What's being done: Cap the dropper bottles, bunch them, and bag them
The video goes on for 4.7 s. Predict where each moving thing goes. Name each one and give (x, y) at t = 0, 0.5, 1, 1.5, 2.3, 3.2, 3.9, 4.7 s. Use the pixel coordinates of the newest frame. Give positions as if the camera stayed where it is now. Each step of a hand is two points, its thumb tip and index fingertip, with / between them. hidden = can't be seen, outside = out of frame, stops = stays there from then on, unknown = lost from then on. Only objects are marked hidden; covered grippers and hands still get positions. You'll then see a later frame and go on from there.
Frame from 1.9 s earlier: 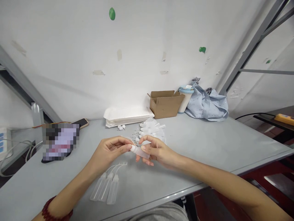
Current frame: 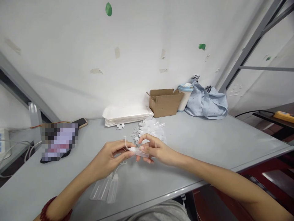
left hand: (135, 151)/(139, 151) (134, 149)/(134, 153) (135, 150)/(135, 154) (137, 153)/(126, 169) (137, 158)/(132, 164) (137, 160)/(136, 169) (136, 152)/(132, 168) (138, 156)/(130, 172)
right hand: (139, 147)/(141, 144) (139, 155)/(136, 147) (138, 148)/(138, 152) (137, 158)/(137, 153) (139, 154)/(143, 160) (139, 149)/(145, 163) (140, 155)/(137, 152) (138, 152)/(147, 163)

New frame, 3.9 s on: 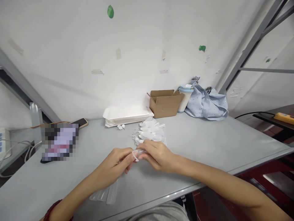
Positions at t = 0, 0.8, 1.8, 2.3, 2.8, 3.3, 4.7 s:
translucent dropper bottle: (139, 153) (139, 156) (140, 153) (144, 162) stops
left hand: (137, 153)/(132, 169) (138, 157)/(130, 173) (138, 152)/(133, 170) (143, 168)/(137, 175) (126, 143)/(127, 142) (119, 135)/(122, 129) (121, 139)/(127, 137)
right hand: (140, 156)/(138, 152) (139, 153)/(147, 164) (140, 158)/(137, 154) (140, 148)/(143, 163) (142, 137)/(147, 138) (145, 139)/(144, 139) outside/(115, 209)

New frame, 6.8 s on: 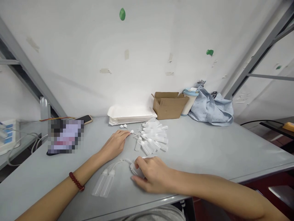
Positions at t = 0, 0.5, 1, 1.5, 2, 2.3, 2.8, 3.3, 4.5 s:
translucent dropper bottle: (136, 171) (138, 158) (144, 142) (142, 141) (141, 143) stops
small white nozzle cap: (132, 131) (130, 136) (130, 140) (135, 138) (135, 141) (134, 142) stops
left hand: (125, 138)/(132, 134) (125, 134)/(127, 134) (130, 141)/(134, 140) (134, 136)/(137, 136) (136, 138)/(135, 141) (136, 138)/(135, 142) (136, 141)/(135, 140) (135, 139)/(136, 141) (137, 144)/(136, 148)
right hand: (134, 178)/(137, 169) (138, 162)/(141, 157) (144, 145)/(147, 142) (144, 144)/(145, 141) (142, 148)/(143, 143) (143, 148)/(141, 143) (143, 148)/(141, 143) (143, 147)/(141, 142) (144, 146)/(141, 143)

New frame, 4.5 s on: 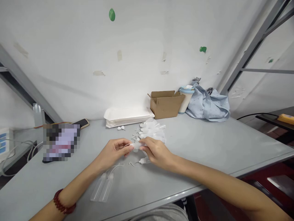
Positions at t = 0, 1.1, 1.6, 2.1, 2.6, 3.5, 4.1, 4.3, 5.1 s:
translucent dropper bottle: (138, 146) (136, 148) (139, 149) (141, 141) (142, 144) (145, 149) (145, 149) (145, 149) hidden
translucent dropper bottle: (106, 188) (106, 188) (106, 188) (106, 188) (106, 188) (110, 187) (130, 169) (134, 164) (141, 151)
small white nozzle cap: (119, 128) (119, 128) (119, 128) (119, 128) (119, 131) (119, 134) (122, 143) (122, 144) (129, 148)
left hand: (135, 146)/(134, 150) (134, 144)/(129, 159) (135, 148)/(132, 158) (124, 136)/(126, 134) (120, 136)/(125, 131) (118, 140)/(124, 139) (124, 143)/(126, 142) (124, 144)/(126, 145) (133, 149)/(132, 149)
right hand: (142, 147)/(139, 144) (139, 146)/(142, 153) (139, 143)/(142, 155) (142, 144)/(142, 140) (138, 157)/(136, 152) outside/(107, 200) (125, 190)/(136, 184) (131, 180)/(141, 177) (139, 154)/(141, 150)

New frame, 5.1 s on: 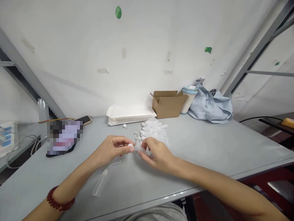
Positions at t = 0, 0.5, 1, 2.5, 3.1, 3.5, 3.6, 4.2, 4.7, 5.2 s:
small white nozzle cap: (131, 145) (135, 145) (135, 146) (138, 147) (136, 147) (136, 147) (136, 147) (137, 147) (134, 147) (136, 149)
left hand: (135, 147)/(134, 147) (135, 145)/(138, 147) (136, 145)/(135, 154) (137, 146)/(138, 145) (139, 147)/(137, 158) (139, 149)/(138, 156) (139, 150)/(139, 155) (139, 149)/(141, 156) (137, 148)/(133, 161) (136, 151)/(135, 160)
right hand: (141, 153)/(142, 149) (140, 152)/(140, 147) (141, 149)/(138, 145) (141, 147)/(143, 146) (143, 150)/(143, 148) (143, 150)/(143, 147) (143, 150)/(143, 145) (142, 147)/(144, 144) (143, 151)/(139, 144) (142, 142)/(150, 151)

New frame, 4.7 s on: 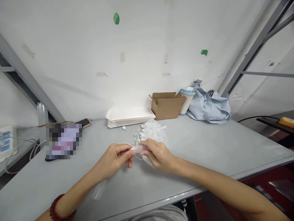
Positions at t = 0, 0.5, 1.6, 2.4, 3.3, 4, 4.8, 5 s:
translucent dropper bottle: (141, 149) (141, 150) (142, 154) (143, 148) (147, 151) (147, 151) (147, 151) hidden
translucent dropper bottle: (99, 190) (99, 190) (99, 190) (99, 190) (99, 190) (97, 190) (122, 166) (133, 147)
small white nozzle cap: (133, 149) (135, 151) (137, 155) (138, 145) hidden hidden hidden hidden
small white nozzle cap: (124, 128) (124, 128) (124, 128) (124, 128) (122, 129) (124, 134) (122, 134) (122, 133)
left hand: (137, 150)/(132, 163) (136, 153)/(135, 162) (138, 158)/(136, 159) (121, 137)/(126, 130) (120, 138)/(128, 131) (119, 139)/(128, 136) (125, 137)/(128, 134) (125, 136)/(124, 133)
right hand: (142, 152)/(138, 146) (141, 144)/(149, 152) (140, 148)/(152, 157) (144, 149)/(142, 145) (128, 185)/(126, 175) (71, 217)/(102, 176) (120, 185)/(121, 168) (131, 159)/(129, 146)

